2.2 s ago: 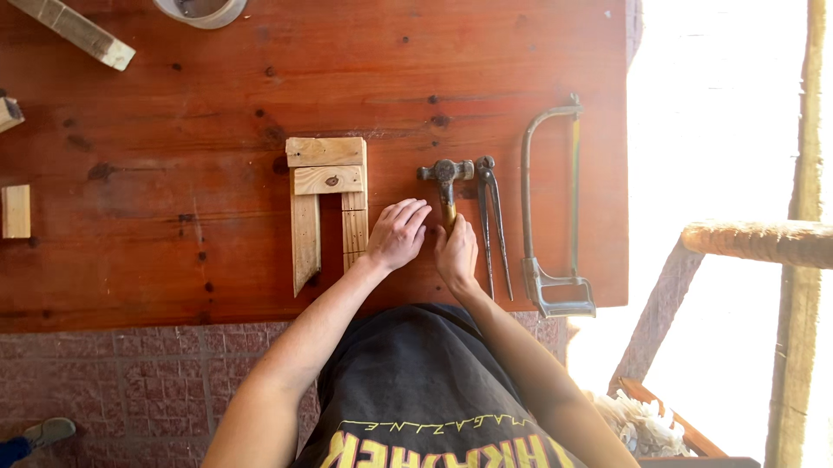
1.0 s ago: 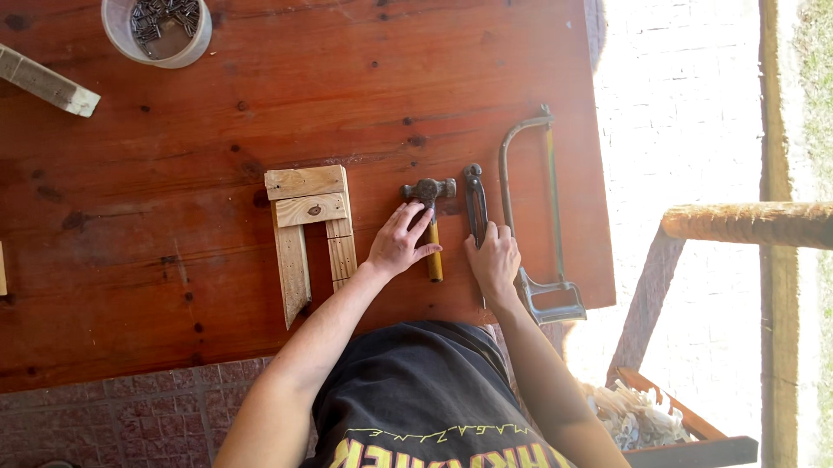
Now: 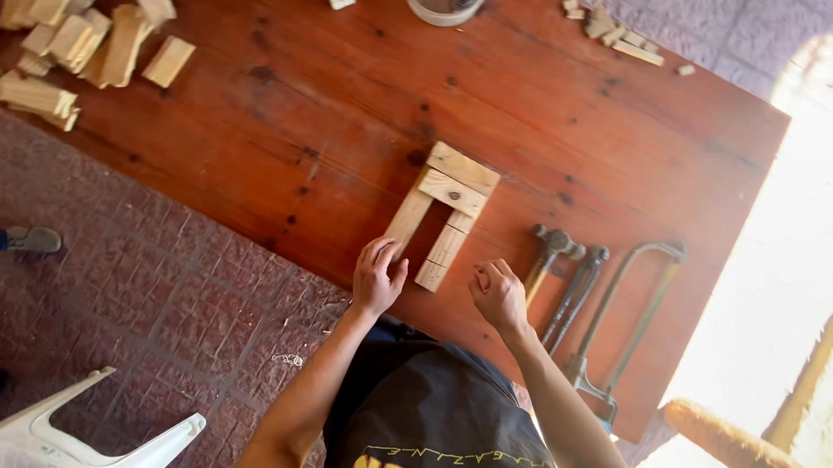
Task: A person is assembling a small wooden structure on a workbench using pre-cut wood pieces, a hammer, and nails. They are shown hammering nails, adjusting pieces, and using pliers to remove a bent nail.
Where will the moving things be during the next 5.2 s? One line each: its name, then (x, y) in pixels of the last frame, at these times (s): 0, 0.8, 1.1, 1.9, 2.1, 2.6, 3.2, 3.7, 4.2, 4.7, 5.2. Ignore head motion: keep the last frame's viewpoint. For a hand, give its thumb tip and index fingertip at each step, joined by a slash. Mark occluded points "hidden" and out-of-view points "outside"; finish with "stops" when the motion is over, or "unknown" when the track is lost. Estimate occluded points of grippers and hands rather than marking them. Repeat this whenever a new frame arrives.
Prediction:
small metal nail: hidden hidden hidden hidden hidden (352, 48) (422, 259) (413, 228) (403, 227) stops
left hand: (406, 261)/(402, 245) (354, 202)/(349, 188) (350, 171)/(344, 153) (338, 161)/(330, 141) (338, 160)/(332, 142) (339, 164)/(332, 143) (361, 194)/(363, 182) (399, 238)/(402, 221) (403, 236)/(407, 227) stops
right hand: (474, 279)/(476, 269) (419, 207)/(421, 203) (395, 181)/(395, 176) (350, 51)/(348, 43) (351, 55)/(350, 44) (352, 51)/(350, 43) (421, 260)/(426, 254) (417, 234)/(417, 226) (405, 233)/(402, 228) (407, 238)/(403, 228) (523, 284)/(544, 291)

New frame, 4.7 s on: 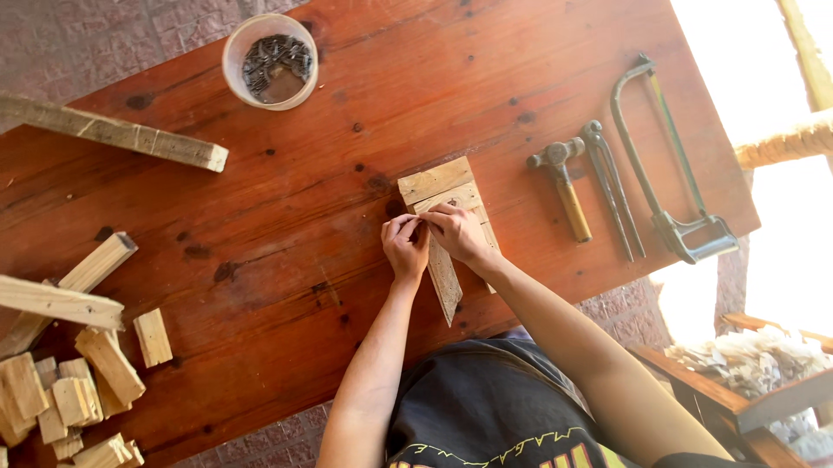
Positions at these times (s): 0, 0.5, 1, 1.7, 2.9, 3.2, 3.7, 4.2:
ball-peen hammer with wooden handle: (564, 182) (560, 173) (468, 231) (455, 227) (458, 227) (458, 225) (456, 228) (466, 223)
right hand: (429, 224)/(420, 217) (551, 202)/(573, 196) (478, 267)/(484, 261) (471, 259)/(480, 250) stops

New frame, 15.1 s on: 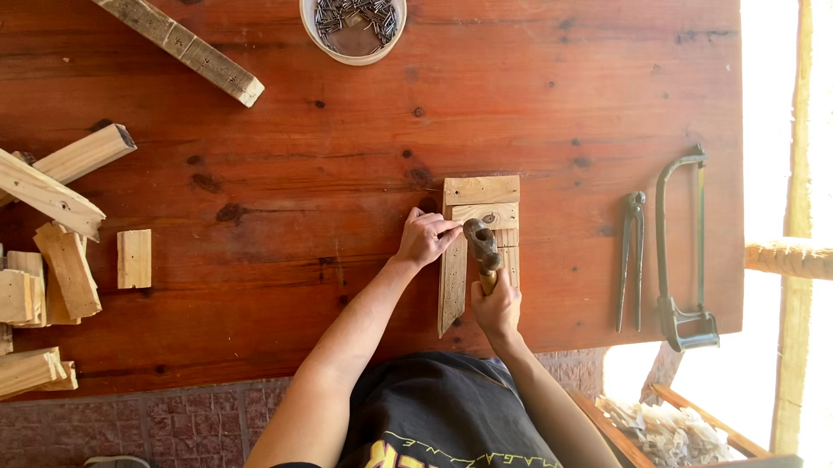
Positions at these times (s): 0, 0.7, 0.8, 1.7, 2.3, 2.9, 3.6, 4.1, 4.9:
ball-peen hammer with wooden handle: (484, 254) (488, 256) (485, 256) (479, 252) (488, 248) (480, 255) (491, 258) (533, 263) (556, 249)
small metal nail: (461, 225) (463, 228) (462, 226) (454, 225) (462, 223) (459, 224) (426, 190) stops
left hand: (458, 229)/(459, 228) (458, 228)/(459, 228) (456, 228)/(457, 230) (458, 228)/(459, 227) (457, 227)/(459, 225) (457, 226)/(458, 225) (455, 244)/(446, 220) (471, 267)/(435, 226) (462, 265)/(434, 235)
right hand: (481, 286)/(486, 286) (486, 284)/(490, 286) (486, 282)/(491, 284) (481, 288)/(487, 287) (479, 286)/(484, 283) (482, 282)/(488, 282) (488, 295)/(493, 294) (516, 295)/(519, 297) (534, 280)/(532, 281)

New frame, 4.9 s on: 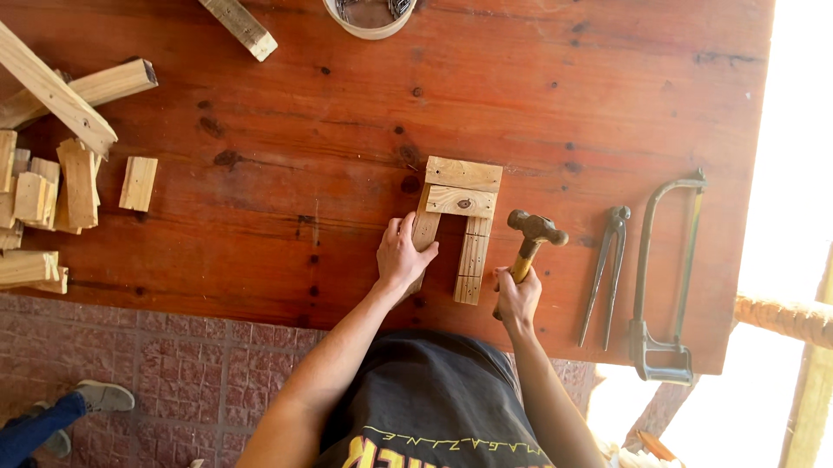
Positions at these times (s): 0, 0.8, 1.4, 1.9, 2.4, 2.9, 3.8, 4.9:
ball-peen hammer with wooden handle: (528, 248) (527, 246) (526, 247) (518, 243) (516, 241) (510, 235) (518, 235) (474, 202)
small metal nail: (410, 166) (410, 166) (410, 165) (405, 159) (429, 158) (434, 165) hidden (436, 167)
left hand: (435, 249)/(414, 215) (411, 204)/(405, 190) (404, 169)/(406, 166) (395, 162)/(397, 166) (431, 162)/(432, 162) (434, 170)/(433, 169) (451, 186)/(452, 189) (433, 169)/(435, 169)
right hand: (501, 275)/(499, 276) (496, 270)/(495, 274) (500, 277)/(498, 276) (494, 276)/(492, 275) (490, 273)/(488, 273) (487, 269)/(484, 269) (490, 269)/(488, 268) (468, 240)/(475, 242)

